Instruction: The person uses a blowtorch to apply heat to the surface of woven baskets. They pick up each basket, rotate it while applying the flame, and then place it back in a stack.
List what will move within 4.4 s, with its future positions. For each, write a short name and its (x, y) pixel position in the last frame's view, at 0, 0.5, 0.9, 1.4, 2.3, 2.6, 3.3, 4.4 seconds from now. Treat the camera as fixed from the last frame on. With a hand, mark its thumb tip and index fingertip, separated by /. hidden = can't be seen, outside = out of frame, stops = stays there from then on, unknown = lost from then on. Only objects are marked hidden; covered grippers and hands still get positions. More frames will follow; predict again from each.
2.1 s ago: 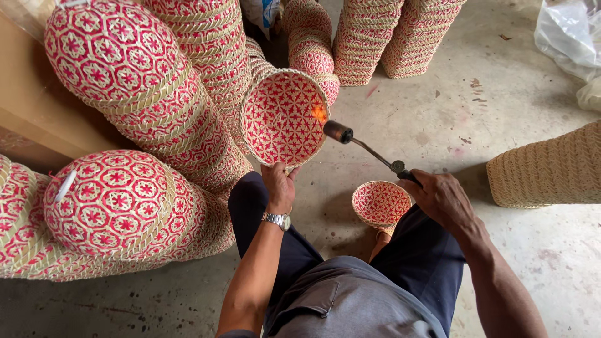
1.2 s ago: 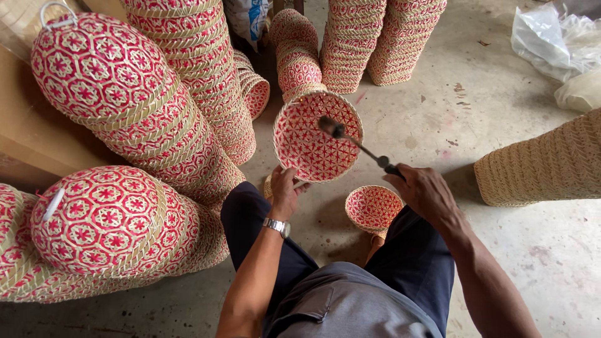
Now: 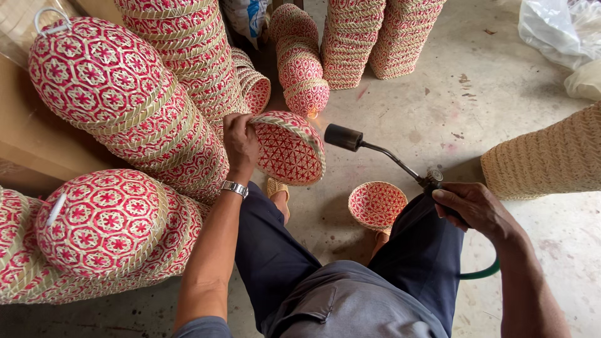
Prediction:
gas blowtorch: (399, 163) (402, 147) (391, 168) (369, 130) (427, 116) (416, 124) (390, 97) (392, 102)
red patterned woven dome basket: (286, 147) (296, 166) (273, 119) (303, 127) (159, 123) outside (61, 231) (61, 231)
left hand: (250, 122)/(251, 117) (261, 126)/(262, 117) (257, 144)/(257, 149) (286, 163)/(274, 148) (163, 201)/(130, 189) (10, 229)/outside (100, 267)/(43, 267) (348, 233)/(355, 222)
right hand: (435, 190)/(436, 208) (444, 170)/(449, 191) (432, 193)/(442, 215) (394, 162)/(396, 163) (442, 154)/(448, 169) (431, 158)/(437, 172) (422, 153)/(428, 168) (401, 131)/(407, 132)

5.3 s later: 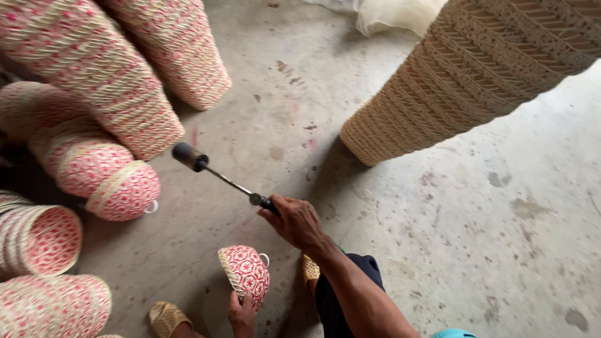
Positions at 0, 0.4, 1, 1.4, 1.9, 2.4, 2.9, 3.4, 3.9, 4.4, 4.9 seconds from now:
gas blowtorch: (233, 184) (216, 195) (265, 279) (275, 314) (273, 308) (271, 302) (272, 297) (261, 302) (262, 331) outside outside
red patterned woven dome basket: (245, 275) (233, 315) (88, 318) (41, 304) outside outside outside outside outside outside outside
left hand: (248, 288)/(243, 289) (207, 331)/(210, 326) outside outside outside outside outside outside outside outside outside
right hand: (260, 211)/(273, 208) (250, 219)/(263, 214) (328, 311)/(334, 298) outside/(347, 337) (338, 334)/(352, 332) (337, 327)/(344, 321) (334, 320)/(335, 314) (325, 329)/(324, 304) outside/(323, 323) outside outside

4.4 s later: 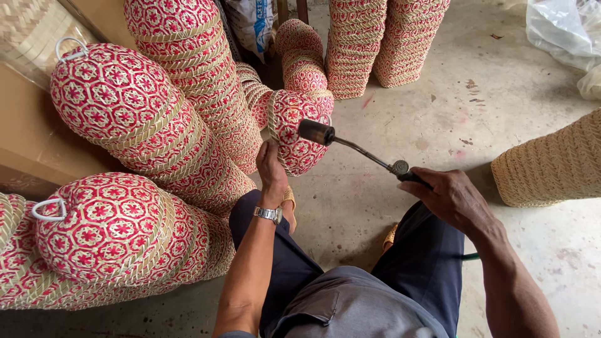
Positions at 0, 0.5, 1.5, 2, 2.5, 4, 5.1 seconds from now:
gas blowtorch: (370, 157) (365, 151) (408, 156) (395, 145) (405, 138) (378, 114) (368, 146)
red patterned woven dome basket: (297, 131) (288, 130) (282, 124) (308, 138) (275, 102) (359, 182) (309, 145)
left hand: (271, 142)/(280, 143) (267, 143)/(274, 136) (232, 139)/(239, 132) (289, 146)/(295, 144) (289, 159)/(294, 146) (319, 159)/(297, 132) (283, 172)/(279, 156)
right hand: (405, 187)/(405, 179) (394, 184)/(398, 178) (442, 183)/(448, 199) (432, 171)/(435, 172) (440, 169)/(439, 165) (397, 154)/(406, 146) (391, 176)/(399, 167)

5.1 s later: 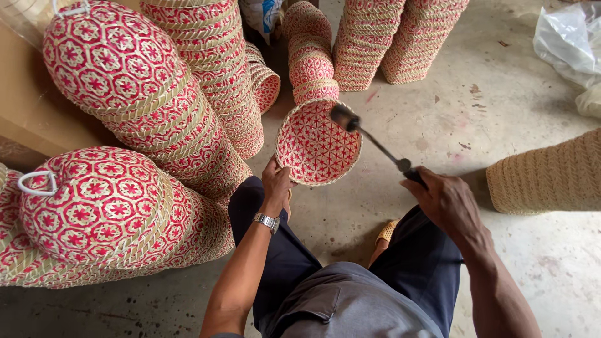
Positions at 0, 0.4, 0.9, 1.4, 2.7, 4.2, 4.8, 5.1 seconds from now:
gas blowtorch: (383, 150) (363, 152) (355, 158) (359, 172) (376, 175) (401, 154) (414, 171) (422, 173)
red patterned woven dome basket: (318, 142) (322, 128) (315, 124) (282, 111) (284, 115) (302, 121) (314, 122) (315, 134)
left hand: (289, 166)/(286, 150) (300, 165)/(298, 152) (297, 165)/(289, 150) (275, 158)/(260, 145) (286, 156)/(274, 150) (269, 145)/(272, 141) (279, 145)/(280, 145) (272, 131)/(273, 138)
right hand: (404, 184)/(412, 175) (382, 185)/(393, 182) (373, 187)/(385, 185) (383, 200)/(392, 199) (400, 204)/(406, 199) (424, 189)/(424, 195) (435, 210)/(435, 222) (447, 209)/(450, 230)

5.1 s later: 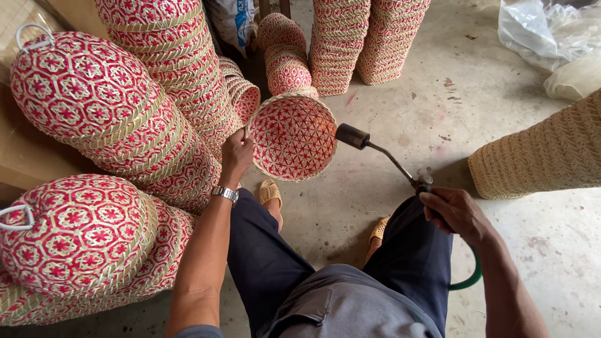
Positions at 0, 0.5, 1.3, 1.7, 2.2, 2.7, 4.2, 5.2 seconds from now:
gas blowtorch: (396, 162) (346, 173) (360, 121) (371, 119) (349, 169) (333, 158) (393, 147) (389, 132)
red patterned woven dome basket: (292, 136) (321, 143) (337, 184) (322, 166) (304, 155) (310, 159) (295, 147) (172, 121)
left hand: (250, 137)/(251, 144) (280, 146)/(277, 155) (331, 170)/(316, 146) (329, 205)/(329, 199) (299, 199)/(300, 197) (304, 202)/(302, 204) (262, 161)/(273, 156) (134, 194)/(130, 183)
right hand: (424, 194)/(428, 214) (370, 197)/(375, 193) (369, 159)/(381, 163) (387, 151)/(393, 160) (367, 185)/(383, 185) (358, 181)/(364, 177) (422, 173)/(428, 190) (408, 166)/(414, 173)

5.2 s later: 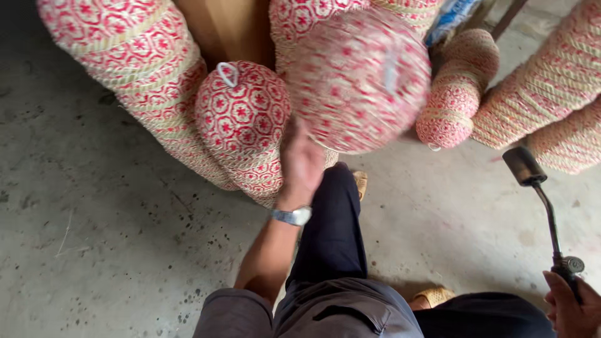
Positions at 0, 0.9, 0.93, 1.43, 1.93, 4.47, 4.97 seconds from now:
gas blowtorch: (552, 225) (557, 223) (557, 223) (569, 220) outside (575, 246) (598, 220)
red patterned woven dome basket: (357, 80) (253, 109) (252, 107) (238, 113) (238, 113) hidden hidden
short stack of nested woven baskets: (448, 116) (448, 116) (448, 116) (448, 116) (448, 116) (444, 122) (441, 199)
left hand: (299, 122)/(299, 111) (246, 87)/(193, 51) (245, 84)/(197, 47) (219, 82)/(193, 63) (427, 181)/(432, 156) (434, 141)/(426, 123) (429, 237)/(421, 246)
right hand: (548, 274)/(548, 286) (553, 272)/(556, 284) (553, 272)/(557, 283) (567, 272)/(567, 290) outside (560, 260)/(561, 270) (586, 244)/(586, 254)

